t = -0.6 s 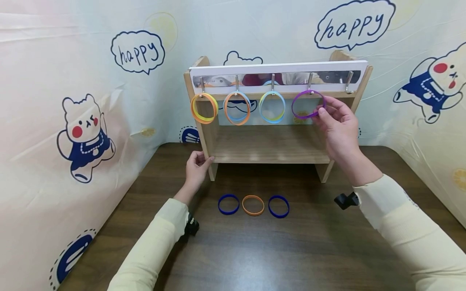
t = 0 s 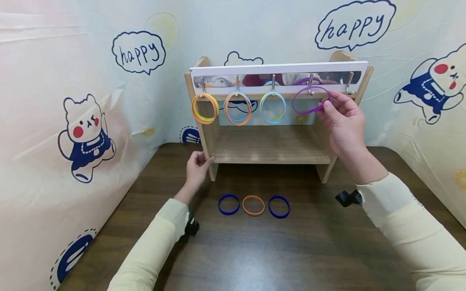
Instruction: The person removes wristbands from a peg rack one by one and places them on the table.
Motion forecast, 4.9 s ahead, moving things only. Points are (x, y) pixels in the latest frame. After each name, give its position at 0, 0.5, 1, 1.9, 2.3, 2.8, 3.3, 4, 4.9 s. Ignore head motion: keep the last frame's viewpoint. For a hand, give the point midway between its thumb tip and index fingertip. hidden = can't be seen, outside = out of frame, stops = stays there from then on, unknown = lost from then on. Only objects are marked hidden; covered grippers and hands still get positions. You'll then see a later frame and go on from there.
purple wristband: (311, 100) (317, 100) (321, 115) (312, 147) (308, 158) (307, 174) (307, 186) (306, 198) (305, 206)
right hand: (320, 95) (326, 95) (330, 110) (317, 141) (312, 153) (311, 168) (311, 180) (310, 191) (308, 199)

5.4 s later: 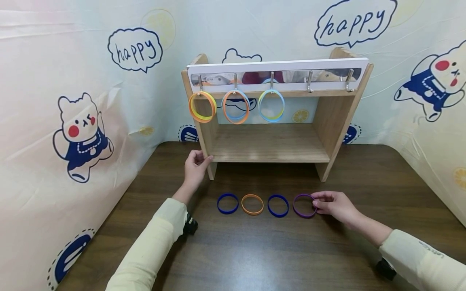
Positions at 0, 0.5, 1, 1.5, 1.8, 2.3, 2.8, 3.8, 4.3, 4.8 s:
right hand: (306, 200) (306, 201) (306, 202) (306, 200) (305, 189) (300, 163) (291, 145) (281, 112) (276, 110) (273, 110)

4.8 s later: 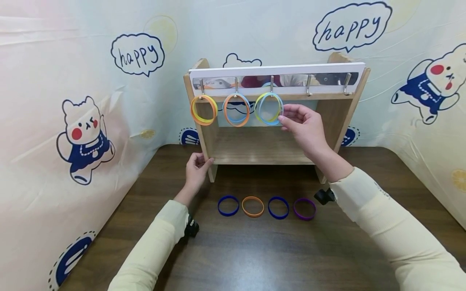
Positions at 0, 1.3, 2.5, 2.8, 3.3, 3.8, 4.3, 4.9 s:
light blue wristband: (270, 109) (278, 107) (287, 123) (291, 137) (301, 155) (305, 168) (311, 176) (321, 181)
right hand: (273, 113) (285, 102) (294, 113) (298, 127) (306, 146) (309, 160) (315, 169) (325, 174)

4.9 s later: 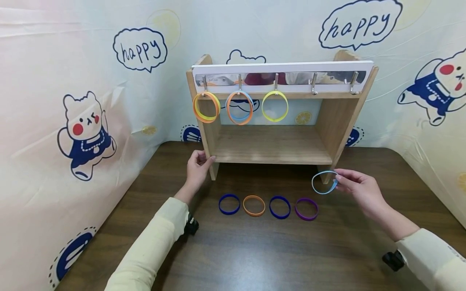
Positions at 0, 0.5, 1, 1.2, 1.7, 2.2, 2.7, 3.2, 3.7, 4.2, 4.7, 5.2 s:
light blue wristband: (325, 182) (334, 188) (339, 195) (341, 199) (339, 205) (338, 207) (337, 207) (339, 208) (334, 213) stops
right hand: (329, 175) (335, 180) (338, 190) (340, 194) (339, 199) (338, 201) (338, 203) (338, 205) (338, 204) (340, 187) (330, 170) (308, 151)

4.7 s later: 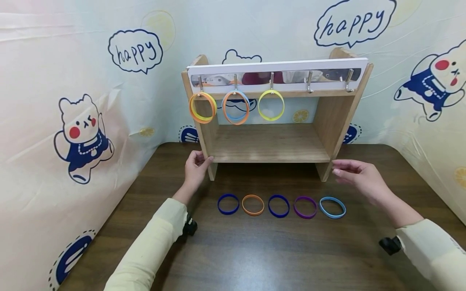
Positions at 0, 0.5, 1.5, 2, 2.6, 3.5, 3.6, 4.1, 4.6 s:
yellow wristband: (272, 105) (272, 105) (272, 105) (272, 105) (273, 105) (275, 99) (275, 99) (277, 104) (274, 126)
right hand: (327, 168) (304, 150) (278, 116) (274, 109) (274, 108) (278, 99) (279, 99) (281, 104) (279, 123)

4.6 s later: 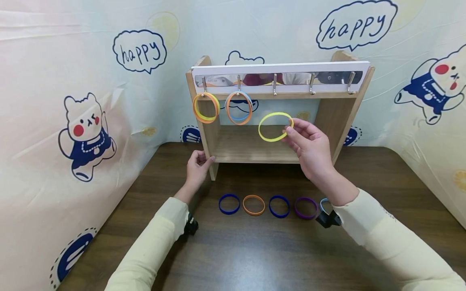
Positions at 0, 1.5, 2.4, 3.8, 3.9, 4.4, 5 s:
yellow wristband: (276, 127) (255, 183) (237, 211) (225, 227) stops
right hand: (282, 124) (258, 178) (240, 203) (226, 221) stops

